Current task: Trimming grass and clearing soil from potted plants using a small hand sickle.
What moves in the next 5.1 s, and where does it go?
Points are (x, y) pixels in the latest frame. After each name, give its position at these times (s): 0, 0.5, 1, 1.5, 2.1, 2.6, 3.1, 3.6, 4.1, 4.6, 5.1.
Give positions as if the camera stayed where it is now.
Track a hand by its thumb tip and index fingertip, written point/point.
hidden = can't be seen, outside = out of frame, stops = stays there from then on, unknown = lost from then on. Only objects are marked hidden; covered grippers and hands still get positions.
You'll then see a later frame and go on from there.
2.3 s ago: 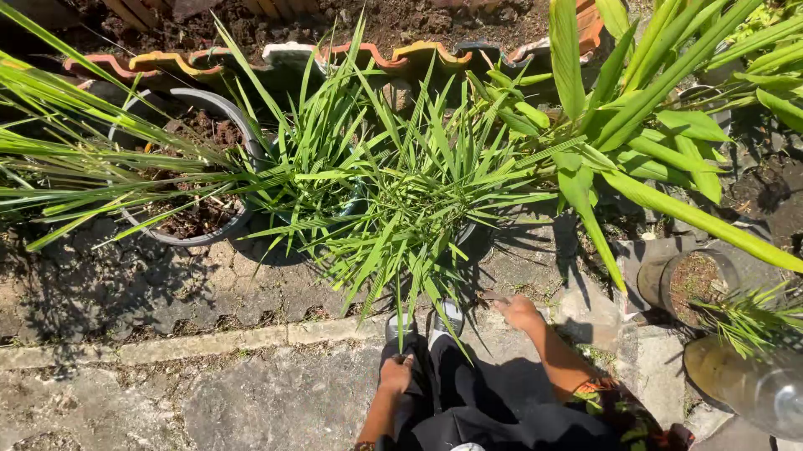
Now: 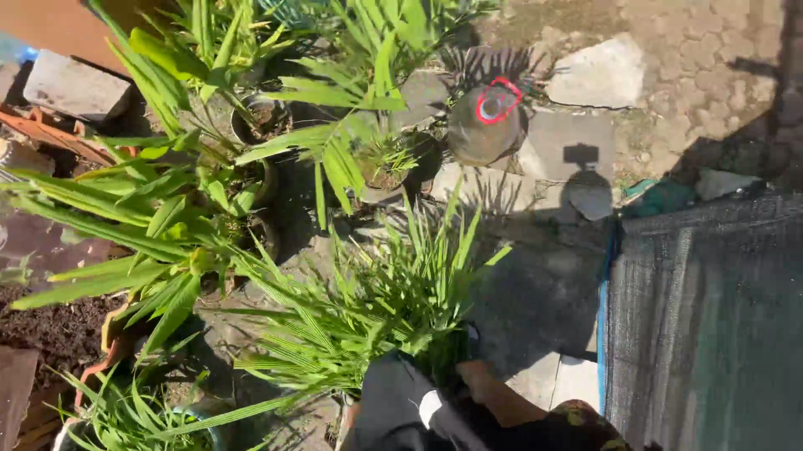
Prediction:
large black pot with long green leaves: (404, 345) (543, 248) (632, 193) (663, 115) outside outside outside outside outside outside outside
left hand: (361, 438)/(370, 435) (486, 254)/(483, 255) (580, 183)/(575, 188) (618, 106)/(611, 108) outside outside outside outside outside outside outside
right hand: (450, 365)/(451, 371) (588, 275)/(575, 277) (686, 222)/(666, 226) (694, 159)/(680, 167) (743, 29)/(730, 30) outside outside outside outside outside outside

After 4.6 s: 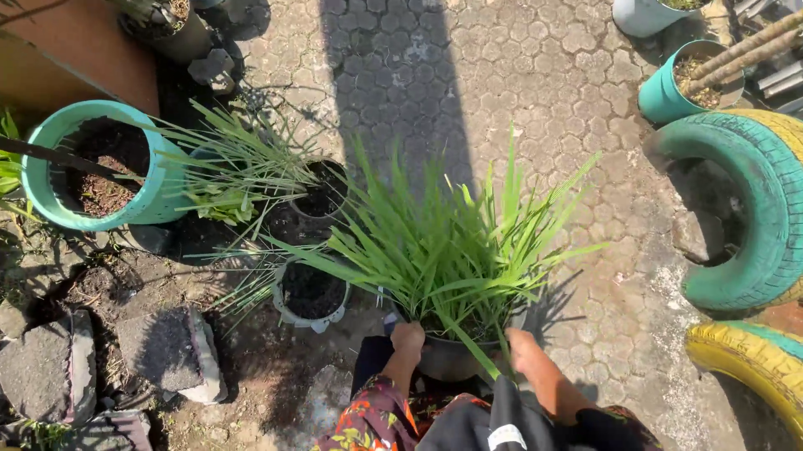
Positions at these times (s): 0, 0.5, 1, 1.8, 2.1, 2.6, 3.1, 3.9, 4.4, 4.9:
large black pot with long green leaves: (460, 311) (474, 220) (388, 125) (393, 114) stops
left hand: (415, 322)/(418, 331) (427, 223)/(429, 230) (358, 135)/(361, 146) (416, 258)/(421, 267) (412, 280)/(416, 285) (365, 293)/(366, 294) (325, 202)/(311, 209) (327, 213)/(317, 219) (345, 234)/(322, 240) (336, 247)/(322, 240)
right hand: (502, 332)/(496, 336) (509, 223)/(505, 225) (422, 115)/(419, 120) (473, 164)/(474, 167) (469, 208)/(470, 210) (400, 237)/(403, 234) (367, 168)/(365, 184) (322, 165)/(325, 149) (316, 170)/(306, 162) (297, 209)/(292, 210)

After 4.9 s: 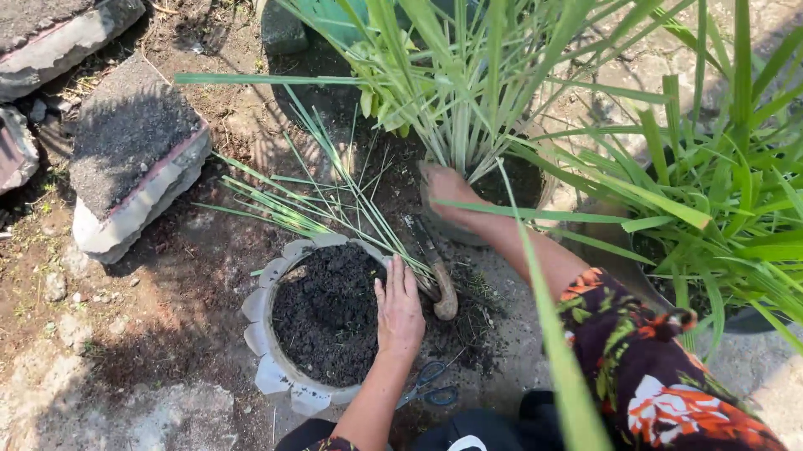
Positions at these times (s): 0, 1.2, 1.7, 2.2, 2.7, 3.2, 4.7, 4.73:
small hand sickle with wooden handle: (438, 269) (438, 269) (438, 269) (435, 270) (452, 265) (396, 277) (356, 369) (360, 373)
left hand: (407, 299)/(404, 266) (405, 298)/(405, 265) (407, 295)/(403, 262) (308, 261)/(296, 251) (240, 277)/(234, 273) (274, 278)/(261, 270) (282, 270)/(270, 264) (282, 271)/(270, 264)
right hand: (431, 186)/(424, 179) (487, 191)/(489, 175) (502, 179)/(489, 177) (438, 282)/(444, 269) (452, 281)/(477, 265) (414, 308)/(414, 267) (392, 400)/(366, 363) (395, 399)/(368, 362)

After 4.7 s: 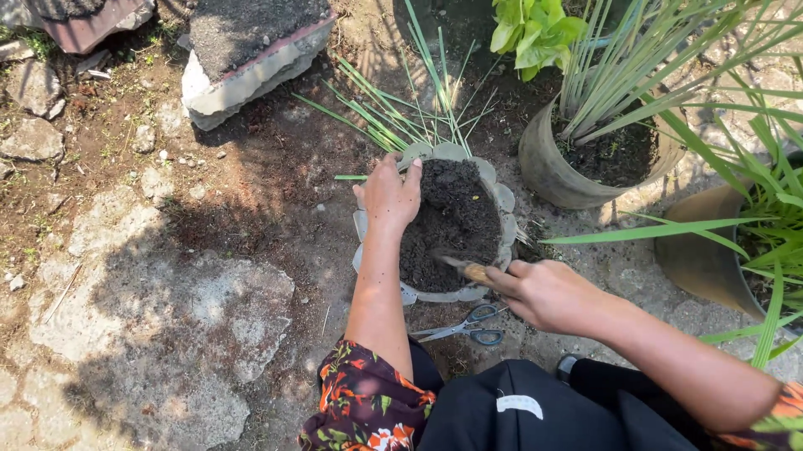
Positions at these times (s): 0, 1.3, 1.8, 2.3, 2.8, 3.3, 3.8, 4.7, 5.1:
small hand sickle with wooden handle: (474, 272) (489, 237) (452, 236) (478, 260) (471, 237) (442, 266) (450, 232) (505, 210) (504, 221)
left hand: (415, 162)/(395, 156) (413, 157)/(397, 153) (423, 155)/(409, 152) (429, 222)/(414, 228) (428, 216)/(415, 221) (432, 178)/(419, 190) (418, 176)/(405, 184) (486, 194)/(423, 156) (415, 168)/(402, 167)
right hand: (509, 299)/(487, 262) (498, 249)/(504, 236) (461, 254)/(470, 242) (498, 285)/(494, 251) (479, 243)/(487, 243) (457, 299)/(462, 268) (457, 247)/(455, 238) (543, 230)/(531, 221) (545, 247)/(532, 231)

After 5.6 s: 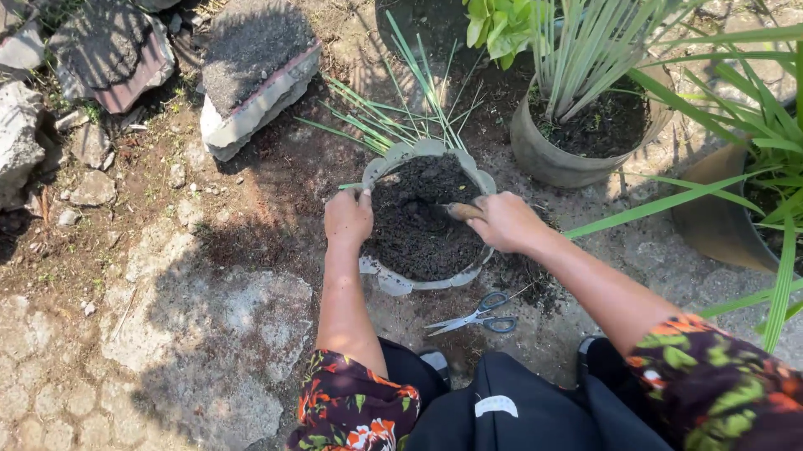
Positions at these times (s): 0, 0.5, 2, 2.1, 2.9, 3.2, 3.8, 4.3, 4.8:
small hand sickle with wooden handle: (460, 212) (450, 251) (436, 233) (430, 234) (433, 239) (423, 250) (460, 228) (435, 219) (491, 200)
left hand: (366, 191)/(360, 191) (391, 196)/(387, 198) (406, 195)/(401, 200) (405, 193)/(399, 199) (404, 190)/(398, 195) (397, 191)/(391, 196) (399, 191)/(393, 198) (401, 211)/(402, 210) (414, 218)/(407, 212)
right hand: (470, 224)/(478, 216) (477, 281)/(462, 244) (453, 258)/(454, 248) (447, 253)/(442, 238) (452, 251)/(440, 245) (438, 266)/(433, 253) (482, 253)/(456, 224) (461, 234)/(456, 221) (520, 218)/(518, 190)

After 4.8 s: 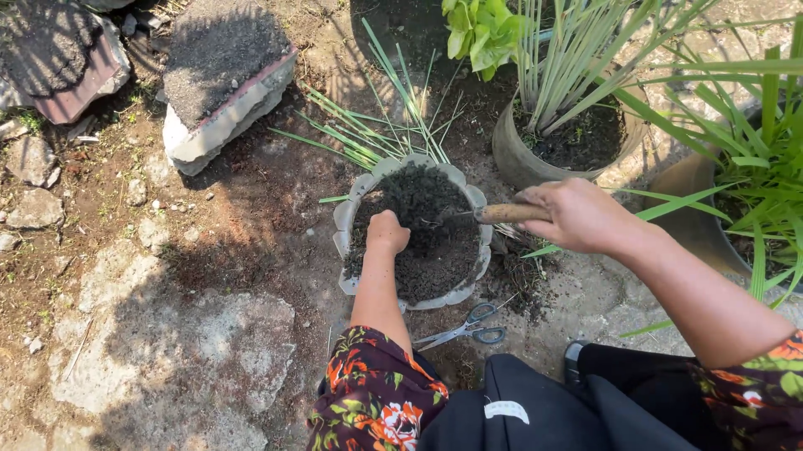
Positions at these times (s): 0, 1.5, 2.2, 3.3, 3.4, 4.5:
small hand sickle with wooden handle: (492, 214) (499, 203) (487, 181) (425, 253) (436, 231) (591, 207)
left hand: (405, 230)/(396, 223) (389, 209)/(387, 206) (389, 169)/(404, 174) (370, 183)/(356, 180) (371, 185)/(356, 182) (450, 153)/(439, 150)
right hand: (523, 232)/(518, 203) (535, 226)/(530, 189) (533, 197)/(532, 180) (444, 260)/(426, 254) (453, 239)/(439, 229) (629, 233)/(660, 190)

